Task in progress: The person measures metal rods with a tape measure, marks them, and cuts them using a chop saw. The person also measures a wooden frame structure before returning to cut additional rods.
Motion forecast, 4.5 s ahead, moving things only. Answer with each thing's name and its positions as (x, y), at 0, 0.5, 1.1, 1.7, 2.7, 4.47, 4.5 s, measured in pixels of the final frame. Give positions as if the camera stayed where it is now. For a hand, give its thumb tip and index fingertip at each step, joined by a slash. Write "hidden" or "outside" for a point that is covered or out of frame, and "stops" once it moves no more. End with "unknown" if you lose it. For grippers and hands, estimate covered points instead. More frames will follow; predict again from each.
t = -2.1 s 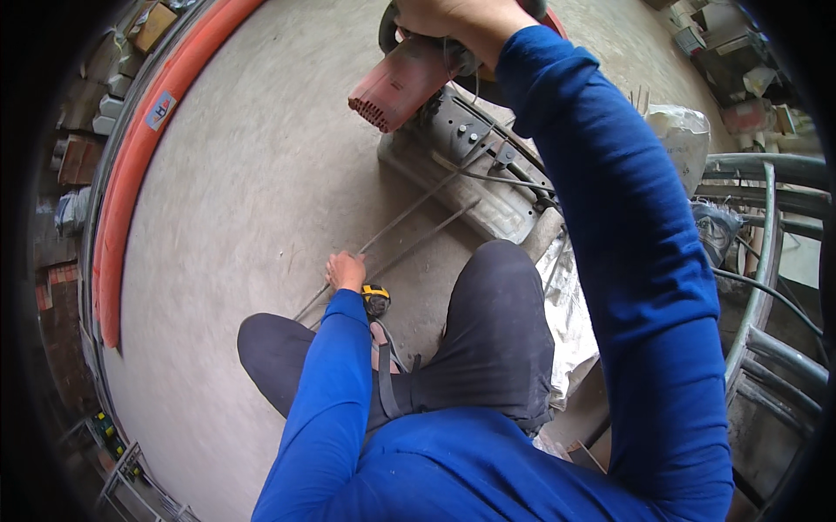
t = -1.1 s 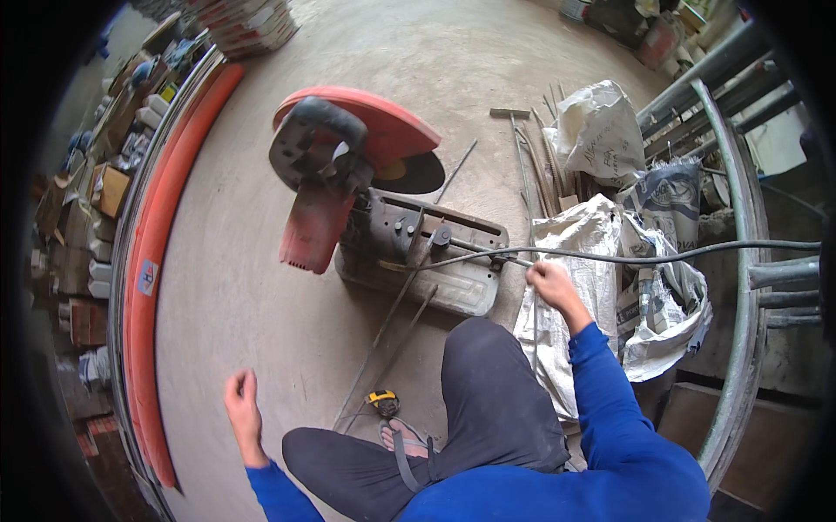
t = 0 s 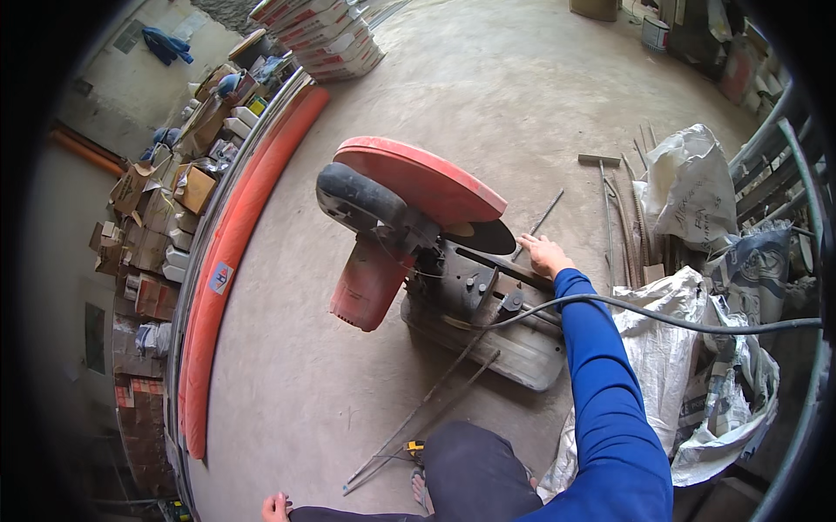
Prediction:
short metal rod: (539, 223) (560, 233) (627, 234) (603, 373) (415, 405) (444, 387) (443, 387)
left hand: (279, 493)/(282, 492) (279, 497)/(287, 501) (291, 473)/(295, 479) (370, 358)/(349, 339) (322, 286)/(308, 270) (429, 408)/(429, 404) (429, 409)/(428, 405)
right hand: (536, 256)/(518, 241) (549, 248)/(543, 244) (632, 226)/(635, 226) (636, 355)/(632, 356) (449, 367)/(452, 360) (476, 344)/(486, 345) (476, 344)/(485, 345)

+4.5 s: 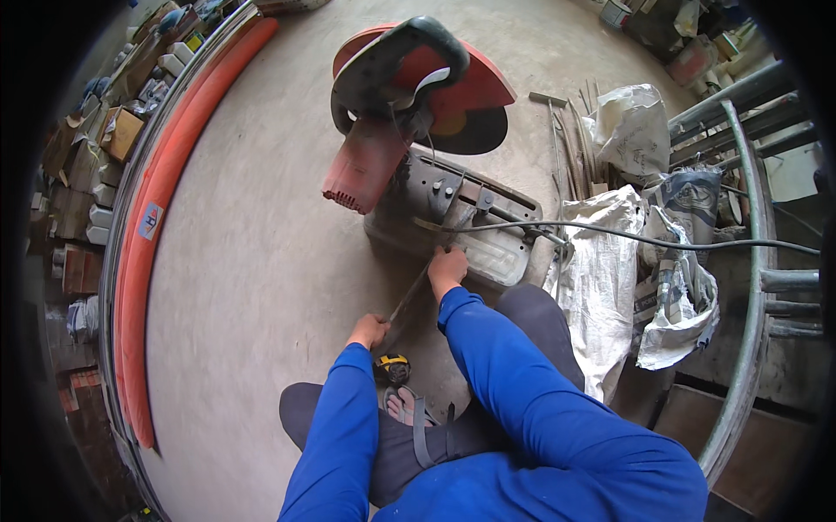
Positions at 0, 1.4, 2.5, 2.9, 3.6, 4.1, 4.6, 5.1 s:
red chop saw: (408, 121) (408, 121) (408, 121) (408, 121) (408, 121) (406, 127) (432, 138) (452, 165)
long metal rod: (411, 294) (415, 279) (435, 260) (427, 277) (423, 288) (426, 287) stops
short metal rod: (415, 288) (465, 302) (458, 316) stops
left hand: (388, 326)/(385, 323) (408, 284)/(408, 298) (438, 242)/(436, 260) (400, 285)/(399, 300) (421, 291)/(421, 306) stops
right hand: (438, 248)/(446, 250) (426, 300)/(440, 299) (403, 315)/(402, 315) (422, 275)/(420, 278) (379, 244)/(392, 244) (381, 76)/(394, 61) (454, 121)/(467, 118) (477, 167)/(503, 171)

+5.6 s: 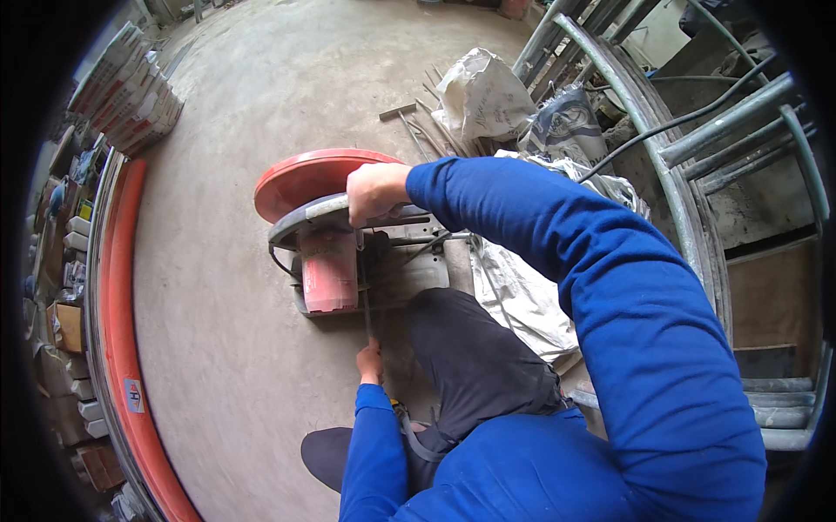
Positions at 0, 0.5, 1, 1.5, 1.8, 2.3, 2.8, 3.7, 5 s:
red chop saw: (337, 232) (340, 233) (344, 228) (344, 227) (340, 228) (349, 228) (295, 229) (288, 227) (288, 227)
long metal rod: (368, 326) (374, 329) (374, 334) (372, 336) (371, 335) (370, 335) (349, 360) (360, 375) (355, 381)
left hand: (375, 335)/(381, 351) (378, 333)/(383, 344) (378, 331)/(386, 343) (375, 330)/(381, 341) (373, 329)/(379, 341) (373, 330)/(375, 340) (338, 382)/(342, 391) (358, 367)/(358, 366) (386, 356)/(379, 352)
right hand: (364, 225)/(375, 220) (374, 218)/(388, 204) (377, 218)/(394, 197) (378, 217)/(394, 198) (378, 217)/(394, 199) (395, 223)/(407, 207) (262, 214)/(265, 203) (401, 347)/(400, 342) (461, 316)/(460, 312)

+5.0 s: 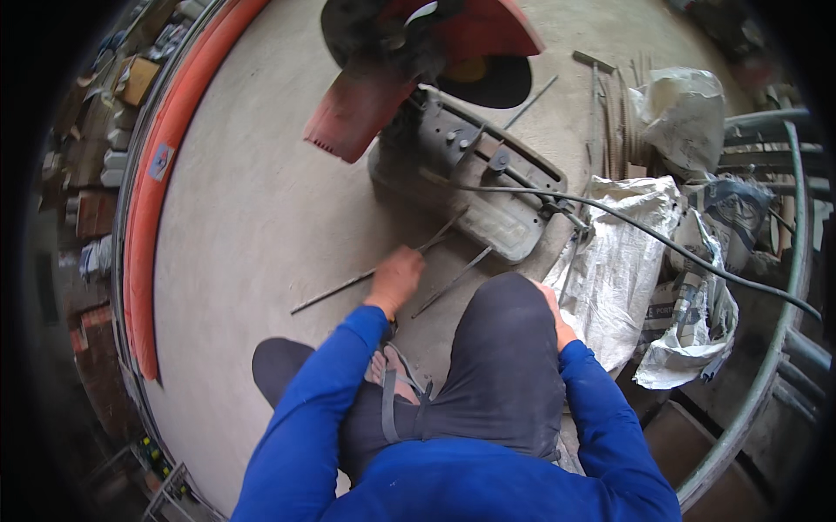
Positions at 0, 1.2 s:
short metal rod: (452, 282) (350, 354)
left hand: (418, 270)/(414, 261) (355, 333)/(349, 344)
right hand: (517, 292)/(517, 287) (520, 120)/(521, 116)

